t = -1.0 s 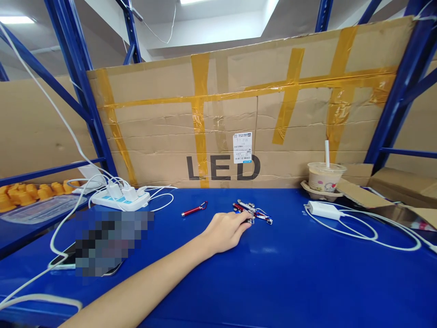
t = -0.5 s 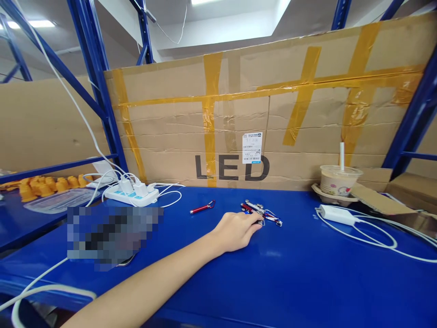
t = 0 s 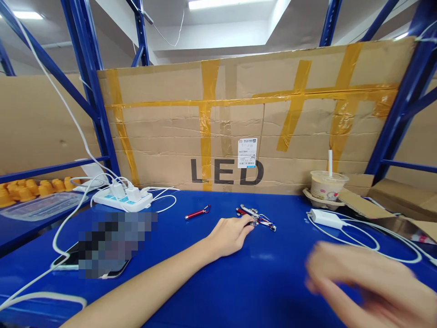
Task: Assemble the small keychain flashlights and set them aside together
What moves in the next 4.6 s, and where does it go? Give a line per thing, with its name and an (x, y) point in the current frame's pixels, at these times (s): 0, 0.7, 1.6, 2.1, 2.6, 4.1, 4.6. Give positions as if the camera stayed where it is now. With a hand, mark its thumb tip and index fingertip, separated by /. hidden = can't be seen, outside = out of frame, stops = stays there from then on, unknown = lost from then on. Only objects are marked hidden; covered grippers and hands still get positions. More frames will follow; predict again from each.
silver flashlight end cap with ring: (253, 223) (257, 226) (263, 231) (262, 224) (258, 224) hidden hidden
left hand: (252, 226)/(253, 224) (254, 226)/(258, 228) (259, 233)/(261, 234) (255, 229)/(260, 228) (253, 225)/(259, 224) (237, 204)/(235, 205) (241, 205)/(238, 206)
right hand: (306, 290)/(309, 302) (264, 224)/(257, 226) (261, 231)/(268, 236) (258, 230)/(266, 237) (263, 227)/(255, 220) (265, 226)/(269, 228) (268, 229)/(268, 223)

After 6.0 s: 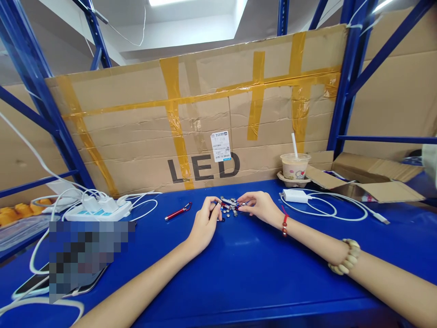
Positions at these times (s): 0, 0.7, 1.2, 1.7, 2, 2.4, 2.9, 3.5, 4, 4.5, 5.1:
black carabiner clip: (220, 216) (220, 211) (221, 215) (223, 216) (223, 214) (222, 211) (221, 214) (229, 218) (227, 211) (224, 214) (225, 218)
silver flashlight end cap with ring: hidden (228, 208) (228, 210) (229, 214) (229, 214) (228, 211) (228, 210) (232, 219) (229, 209) (226, 214) (229, 218)
left hand: (220, 204)/(222, 203) (226, 214)/(226, 208) (227, 216)/(227, 210) (229, 217)/(230, 213) (226, 214)/(229, 212) (225, 213)/(228, 211) (227, 216)/(226, 207) (229, 223)/(236, 213) (224, 213)/(229, 210) (224, 215)/(228, 215) (227, 221)/(229, 220)
right hand: (238, 210)/(237, 204) (234, 200)/(239, 214) (232, 209)/(225, 203) (232, 217)/(227, 213) (232, 216)/(226, 214) (232, 212)/(228, 210) (231, 207)/(230, 208) (231, 220)/(234, 222) (228, 215)/(230, 208) (228, 216)/(231, 216) (228, 220)/(236, 223)

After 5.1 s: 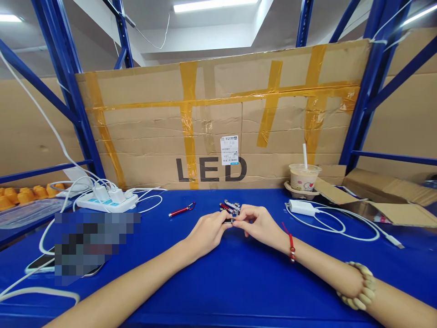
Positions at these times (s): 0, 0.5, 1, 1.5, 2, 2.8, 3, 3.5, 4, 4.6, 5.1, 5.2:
left hand: (231, 223)/(233, 223) (232, 222)/(231, 223) (231, 220)/(234, 218) (229, 217)/(231, 214) (229, 217)/(234, 214) (232, 219)/(236, 218) (231, 221)/(234, 220) (231, 220)/(232, 223) (230, 217)/(233, 215) (233, 220)/(240, 217) (231, 218)/(235, 215) (229, 217)/(234, 214)
right hand: (232, 222)/(239, 227) (230, 221)/(237, 228) (231, 216)/(239, 225) (232, 216)/(233, 216) (235, 217)/(232, 213) (236, 220)/(237, 220) (236, 222)/(238, 222) (233, 224)/(239, 225) (233, 217)/(237, 219) (233, 217)/(240, 223) (233, 214)/(236, 219) (232, 216)/(234, 215)

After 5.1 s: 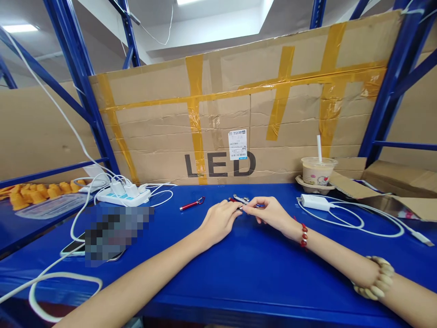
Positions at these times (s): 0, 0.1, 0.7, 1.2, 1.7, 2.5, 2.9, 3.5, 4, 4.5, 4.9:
right hand: (241, 207)/(245, 212) (241, 209)/(243, 209) (244, 212)/(243, 214) (245, 213)/(247, 218) (242, 220)/(249, 224) (239, 224)/(248, 226) (239, 220)/(247, 224) (237, 214)/(248, 219) (241, 210)/(248, 215) (245, 208)/(242, 204) (245, 212)/(245, 210)

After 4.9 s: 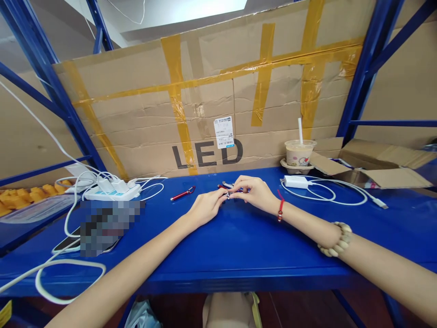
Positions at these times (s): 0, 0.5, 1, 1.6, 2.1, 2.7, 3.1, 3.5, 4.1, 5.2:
black carabiner clip: (226, 196) (221, 194) (221, 187) (226, 184) (224, 184) (226, 186) (225, 184) (225, 190) (224, 189) (222, 186)
right hand: (229, 195)/(230, 193) (228, 199)/(232, 200) (225, 193)/(231, 199) (226, 189)/(233, 198) (228, 193)/(225, 190) (229, 195)/(230, 197) (230, 194)/(231, 196) (228, 199)/(234, 202) (228, 197)/(236, 202) (228, 193)/(232, 198)

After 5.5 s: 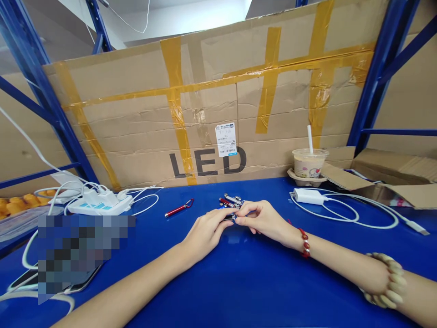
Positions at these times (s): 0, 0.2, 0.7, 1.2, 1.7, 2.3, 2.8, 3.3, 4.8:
black carabiner clip: (230, 217) (232, 222) (230, 219) (222, 227) (222, 227) hidden hidden hidden hidden
silver flashlight end cap with ring: (234, 217) (235, 221) (223, 209) (213, 199) (221, 205) (230, 209) stops
blue mini flashlight body: (223, 212) (223, 212) (223, 212) (223, 212) (223, 212) (246, 208) (249, 214) (249, 211) hidden
left hand: (232, 221)/(239, 211) (232, 224)/(240, 216) (230, 221)/(235, 218) (212, 201)/(216, 203) (222, 205)/(225, 207) (232, 210)/(233, 213) (234, 213)/(232, 224) (233, 211)/(232, 222) (234, 210)/(238, 213)
right hand: (234, 220)/(239, 222) (233, 222)/(243, 226) (230, 217)/(239, 226) (228, 234)/(219, 221) (231, 228)/(232, 229) (235, 215)/(234, 213) (236, 220)/(232, 223) (234, 217)/(231, 223) (238, 211)/(236, 218)

